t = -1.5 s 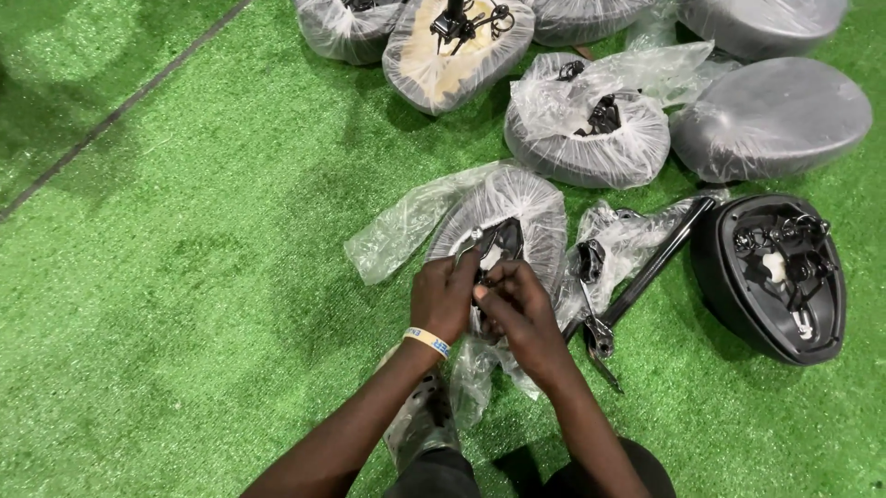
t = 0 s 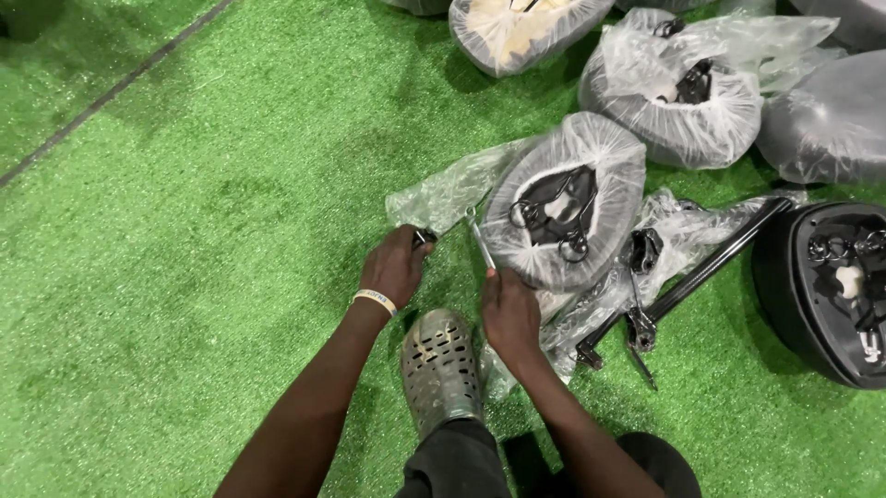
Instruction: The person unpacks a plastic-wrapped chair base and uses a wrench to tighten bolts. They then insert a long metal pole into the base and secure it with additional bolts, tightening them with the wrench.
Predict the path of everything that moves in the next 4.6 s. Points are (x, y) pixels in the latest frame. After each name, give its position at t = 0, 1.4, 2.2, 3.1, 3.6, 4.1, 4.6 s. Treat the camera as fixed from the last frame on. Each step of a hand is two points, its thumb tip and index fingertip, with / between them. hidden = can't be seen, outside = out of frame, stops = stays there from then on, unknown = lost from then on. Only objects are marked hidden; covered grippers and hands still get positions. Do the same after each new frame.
silver wrench: (480, 241) (444, 273) (471, 295) stops
black saddle clamp bracket: (422, 237) (405, 214) (259, 15) outside stops
long black clamp bolt: hidden hidden hidden (542, 309) (588, 223) (624, 206) (479, 277)
left hand: (431, 246)/(415, 240) (402, 208)/(400, 224) (461, 237)/(455, 240) (464, 227)/(454, 231) (473, 208)/(474, 211) (464, 250)/(463, 238) (439, 217)/(447, 197)
right hand: (489, 271)/(489, 292) (474, 302)/(471, 302) (464, 320)/(475, 312) (523, 306)/(523, 298) (591, 238)/(582, 228) (632, 211)/(632, 209) (485, 293)/(487, 289)

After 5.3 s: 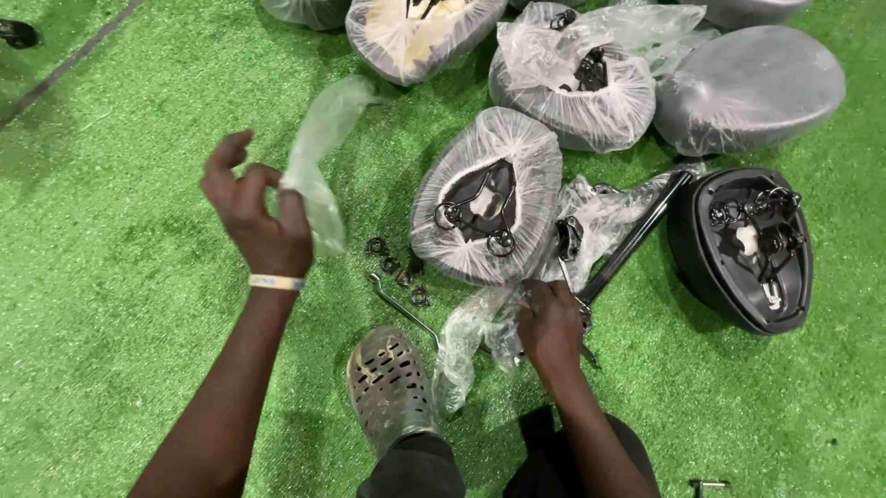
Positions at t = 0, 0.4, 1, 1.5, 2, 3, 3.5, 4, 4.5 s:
clear plastic wrapping: (318, 159) (443, 257) (494, 424) (461, 319) (493, 330) (517, 349) (616, 332) (529, 290) (536, 323)
clear plastic sleeve: (485, 325) (543, 312) (563, 310) hidden hidden hidden hidden hidden hidden
clear plastic sleeve: (609, 214) (609, 214) (609, 214) (609, 214) (609, 214) (753, 232) outside hidden hidden
black metal seat post: (619, 210) (619, 210) (619, 210) (619, 210) (619, 210) (728, 283) (773, 373) stops
left hand: (283, 183)/(280, 192) (507, 286)/(496, 280) (526, 357)/(525, 346) (454, 289)/(450, 309) (481, 297)/(506, 299) (511, 284)/(509, 294) (600, 280)/(605, 259) (475, 261)/(479, 272) (495, 261)/(504, 263)
right hand: (518, 311)/(523, 287) (554, 292)/(559, 281) (567, 324)/(563, 326) (475, 355)/(473, 322) (481, 345)/(485, 322) (681, 277)/(695, 273) (831, 224)/(864, 243) (602, 245)/(631, 239) (645, 235)/(648, 229)

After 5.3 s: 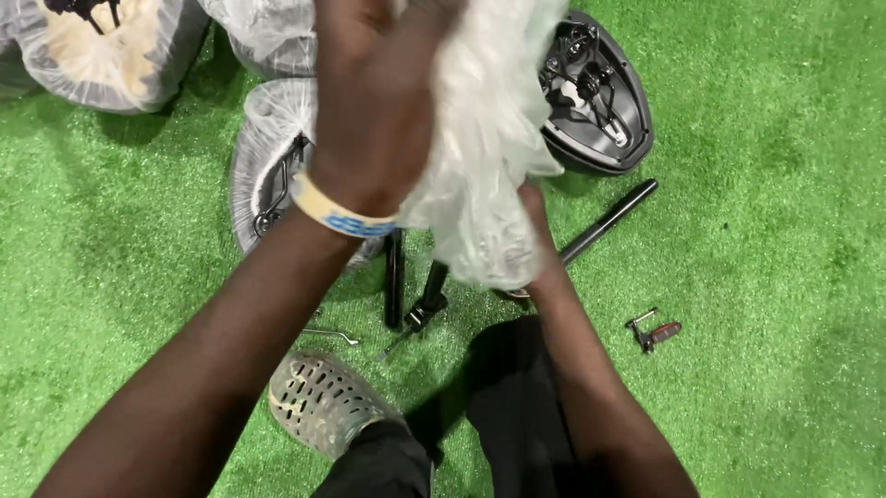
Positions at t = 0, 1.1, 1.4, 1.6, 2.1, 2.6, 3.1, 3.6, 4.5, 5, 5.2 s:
clear plastic wrapping: (485, 145) (295, 336) (278, 344) (291, 340) (234, 362) (240, 378) (267, 327) (159, 328) (203, 319) (20, 322) outside
black metal seat post: (592, 235) (476, 148) (486, 169) stops
black metal seat post: (395, 277) (395, 277) (395, 277) (320, 176) (404, 199) (469, 220) stops
black metal seat post: (436, 279) (436, 279) (391, 174) (386, 176) (426, 187) (415, 220) stops
left hand: outside (230, 309)/(255, 305) (230, 281)/(244, 279) (246, 268)/(260, 278) (215, 273)/(226, 305) (160, 281)/(204, 279) (220, 308)/(234, 266) (206, 295)/(211, 263) (247, 310)/(249, 259) (113, 261)/(125, 277) outside
right hand: (493, 204)/(510, 146) (438, 171)/(482, 130) (384, 215)/(403, 151) (376, 237)/(397, 148) (426, 217)/(428, 153) (321, 270)/(339, 212) (325, 229)/(312, 248) (196, 316)/(198, 294) (267, 236)/(241, 252) (219, 283)/(224, 274) (270, 221)/(253, 221)

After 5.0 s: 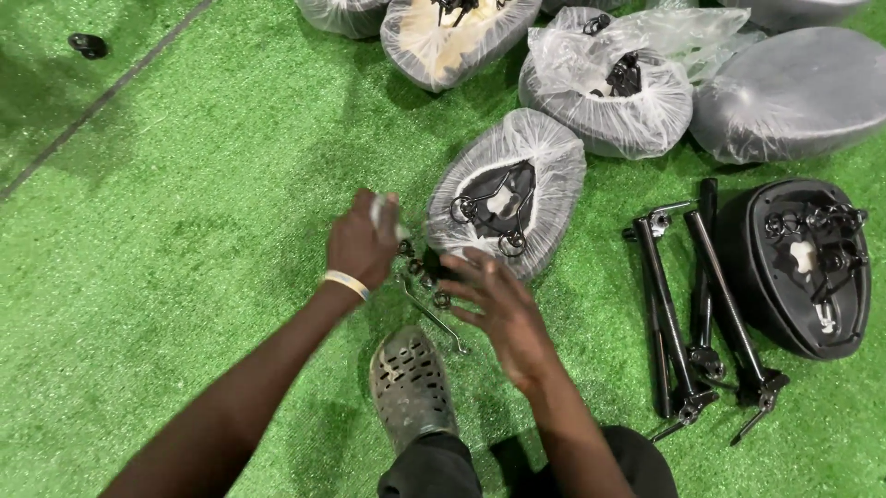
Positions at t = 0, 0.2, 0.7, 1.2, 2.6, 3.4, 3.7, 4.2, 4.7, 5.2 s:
plastic-wrapped black saddle: (505, 196) (505, 196) (505, 196) (505, 196) (524, 234) (515, 260) (544, 240) stops
silver wrench: (432, 315) (432, 315) (433, 305) (461, 274) (697, 312) (763, 310) (765, 296) (790, 271) (774, 244) (771, 247)
clear plastic wrapping: (383, 214) (198, 113) (133, 95) stops
black metal seat post: (664, 307) (664, 307) (664, 307) (664, 307) (677, 314) (815, 305) (843, 250) (823, 275) (819, 257) (807, 269)
left hand: (400, 196)/(384, 208) (149, 50)/(132, 108) (428, 304)/(414, 280) (442, 249)/(445, 240) (528, 287)/(516, 243) (503, 272)/(498, 269) (512, 272)/(520, 239) (512, 267)/(527, 245) (513, 237)/(535, 218) (517, 256)/(513, 244)
right hand: (487, 260)/(463, 250) (546, 236)/(518, 226) (440, 301)/(452, 302) (463, 295)/(457, 294) (661, 331)/(683, 328) (758, 272)/(737, 265) (725, 252)/(722, 259) (714, 255)/(714, 260) (671, 266)/(677, 262) (678, 268)/(684, 262)

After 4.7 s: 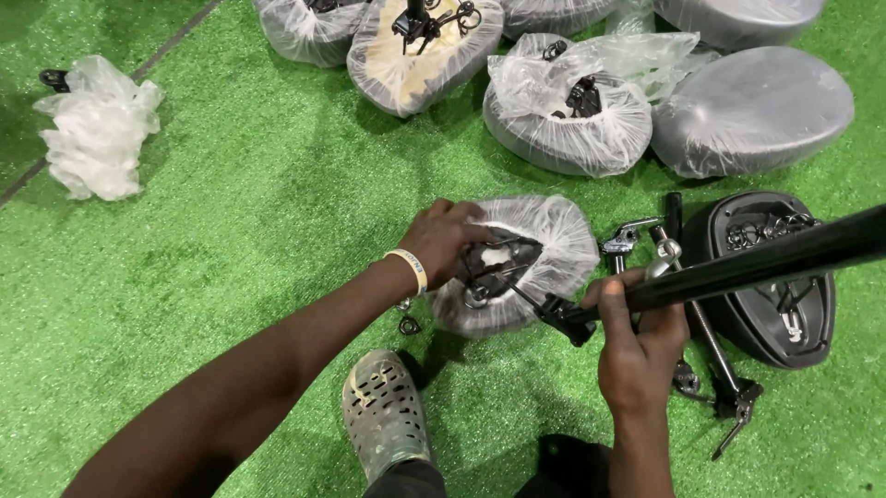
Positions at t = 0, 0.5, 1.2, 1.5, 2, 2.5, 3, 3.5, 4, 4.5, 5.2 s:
plastic-wrapped black saddle: (509, 263) (509, 258) (491, 310) (495, 307) (488, 307) (496, 310) stops
silver wrench: (662, 263) (670, 266) (601, 281) (578, 281) (527, 271) (531, 278) (537, 280) (528, 284) hidden hidden hidden
black metal seat post: (727, 273) (721, 284) (668, 302) (628, 305) (642, 306) (643, 321) (652, 319) (645, 310) (540, 367) (635, 359) (628, 346)
round black clamp plate: (408, 326) (408, 326) (408, 326) (408, 326) (408, 326) (408, 326) (404, 327) (400, 325) (446, 297) (482, 287) (490, 294)
left hand: (474, 259)/(495, 240) (479, 277)/(475, 266) (482, 283)/(502, 252) (512, 332)/(493, 277) (424, 295)/(414, 272) (383, 303)/(371, 296) (410, 344)/(392, 327) (405, 334)/(395, 330) (457, 304)/(455, 295) (483, 296)/(484, 288) (477, 311)/(492, 298)
right hand: (609, 284)/(615, 280) (616, 285)/(622, 279) (547, 288)/(555, 289) (520, 292)/(539, 292) (508, 303)/(513, 293) (500, 305)/(510, 298) (507, 303)/(514, 296) (501, 309)/(511, 301) (487, 317)/(502, 312) (499, 322)/(514, 312) (501, 319)/(512, 308)

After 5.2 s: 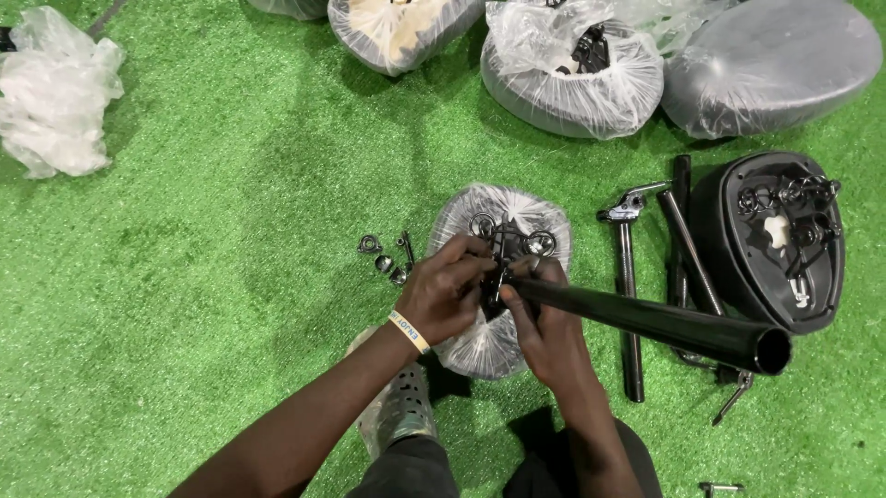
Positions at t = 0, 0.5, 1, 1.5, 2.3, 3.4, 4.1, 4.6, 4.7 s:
black metal seat post: (637, 317) (589, 328) (607, 331) (604, 342) (608, 341) (596, 355) (607, 377) (524, 390) (524, 392)
long black clamp bolt: (407, 248) (407, 248) (407, 248) (407, 248) (409, 242) (465, 269) (476, 265) hidden hidden
left hand: (475, 282)/(492, 269) (487, 272)/(478, 260) (481, 278)/(475, 261) (387, 253)/(384, 256) (404, 252)/(404, 248) (442, 275)/(446, 269) (456, 267)/(458, 271) (465, 260)/(472, 261) (459, 262)/(475, 257)
right hand: (502, 291)/(513, 279) (488, 291)/(503, 276) (485, 294)/(496, 280) (484, 296)/(497, 282) (488, 296)/(500, 283) (488, 298)/(500, 286) (486, 303)/(497, 291) (469, 302)/(491, 287) (469, 307)/(489, 292)

